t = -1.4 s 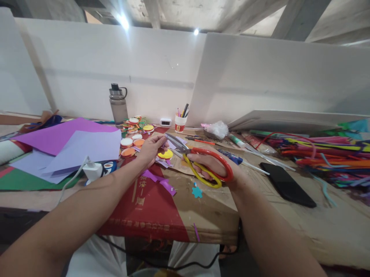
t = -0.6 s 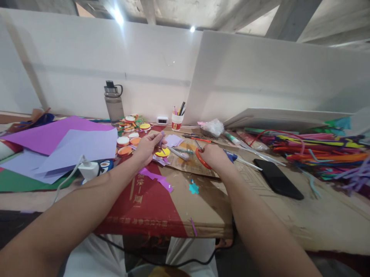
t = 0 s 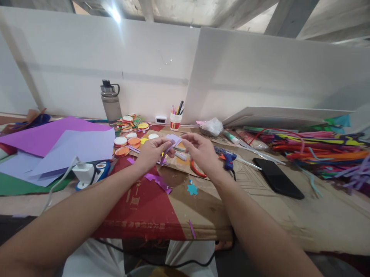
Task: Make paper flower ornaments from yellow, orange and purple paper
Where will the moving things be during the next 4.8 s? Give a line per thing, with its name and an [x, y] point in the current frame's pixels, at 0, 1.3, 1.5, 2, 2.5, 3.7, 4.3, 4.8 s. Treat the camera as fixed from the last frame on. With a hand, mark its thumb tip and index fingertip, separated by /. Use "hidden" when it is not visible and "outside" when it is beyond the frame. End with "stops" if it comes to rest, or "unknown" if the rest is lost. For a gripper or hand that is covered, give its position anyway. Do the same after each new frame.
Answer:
small lavender paper strip: [168, 150] [169, 142] [168, 141] [168, 142] [168, 146] [175, 149] stops
left hand: [174, 141]/[175, 145] [168, 137]/[169, 142] [169, 138]/[170, 142] [172, 140]/[171, 145] [172, 142]/[171, 146] [177, 151]/[175, 157] stops
right hand: [183, 140]/[181, 139] [172, 158]/[167, 157] [171, 158]/[168, 158] [169, 158]/[167, 157] [172, 156]/[167, 154] [176, 146]/[177, 147] [177, 147]/[182, 143] [177, 148]/[182, 142]

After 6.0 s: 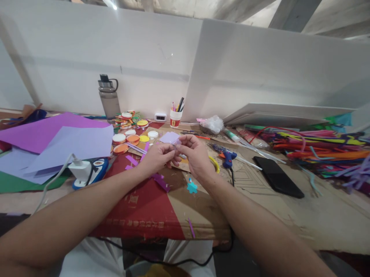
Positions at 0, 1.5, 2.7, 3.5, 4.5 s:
red and yellow scissors: [213, 162] [213, 162] [196, 156] [194, 152] [191, 158]
small lavender paper strip: [176, 146] [172, 143] [164, 137] [160, 136] [159, 136]
left hand: [181, 150]/[178, 158] [172, 139]/[171, 143] [164, 135]/[165, 135] [159, 135]/[162, 134] [159, 135]/[162, 135]
right hand: [177, 146]/[181, 140] [174, 147]/[176, 150] [197, 158]/[199, 155] [185, 149]/[188, 156] [180, 158]/[185, 161]

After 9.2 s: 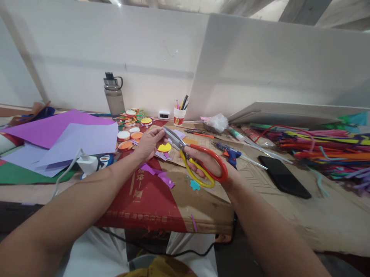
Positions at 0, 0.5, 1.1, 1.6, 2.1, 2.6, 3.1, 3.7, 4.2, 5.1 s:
red and yellow scissors: [193, 156] [200, 155] [204, 154] [209, 154] stops
small lavender paper strip: [165, 132] [164, 133] [164, 131] [176, 143] [179, 150] [182, 152] [183, 151] [184, 151] [186, 146] [186, 146]
yellow paper disc ornament: [165, 148] [165, 148] [165, 148] [165, 148] [165, 148] [163, 147] [168, 145] [165, 137] [171, 141] [172, 147]
left hand: [167, 131]/[168, 133] [165, 130]/[167, 132] [169, 133]/[165, 135] [177, 139]/[169, 143] [170, 136]/[168, 139] [164, 147]/[159, 147] [169, 144]/[162, 138] [165, 131]/[163, 131] [171, 135]/[168, 133] [175, 142]/[174, 138]

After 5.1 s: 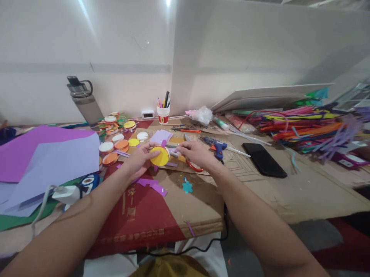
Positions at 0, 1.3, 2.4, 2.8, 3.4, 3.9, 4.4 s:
small lavender paper strip: [174, 150] [173, 150] [171, 156] [169, 165] stops
yellow paper disc ornament: [160, 156] [158, 155] [153, 149] [154, 148] [150, 145] [142, 141] [145, 139]
blue hot glue gun: [217, 146] [217, 146] [217, 146] [217, 146] [215, 145] [217, 126] [185, 128]
left hand: [161, 151]/[160, 145] [161, 149]/[159, 145] [155, 144]/[154, 141] [154, 142]/[154, 140] [150, 144]/[149, 136] [151, 144]/[147, 139] [145, 146]/[147, 143]
right hand: [176, 148]/[180, 156] [171, 150]/[173, 154] [174, 154]/[175, 160] [188, 141]/[188, 144] [212, 148]/[220, 150] [214, 138]/[217, 133] [181, 141]/[182, 133]

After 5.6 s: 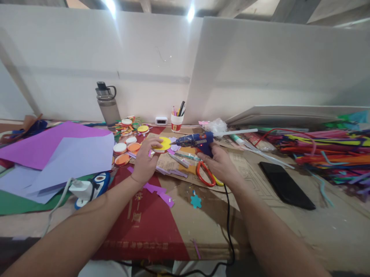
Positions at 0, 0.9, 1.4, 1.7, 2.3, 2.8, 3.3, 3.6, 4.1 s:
small lavender paper strip: [180, 173] [180, 173] [180, 173] [180, 173] [180, 173] [179, 172] [183, 163] [187, 160] [187, 156]
yellow paper disc ornament: [162, 144] [161, 144] [161, 146] [163, 145] [159, 145] [162, 147] [167, 152] [171, 155] [176, 160]
blue hot glue gun: [200, 141] [201, 141] [225, 135] [237, 147] [232, 160] stops
left hand: [157, 153]/[161, 148] [157, 152]/[161, 147] [163, 149]/[161, 143] [165, 151]/[162, 144] [161, 146]/[157, 141] [164, 147]/[159, 142] [166, 151]/[164, 146] [170, 157]/[165, 151] [172, 165]/[170, 159]
right hand: [198, 151]/[196, 143] [200, 152]/[198, 142] [220, 142]/[220, 144] [236, 149]/[231, 157] [189, 165]/[187, 166] [182, 174]/[183, 176] [181, 169]/[186, 173] [193, 165]/[192, 166] [193, 156]/[196, 157]

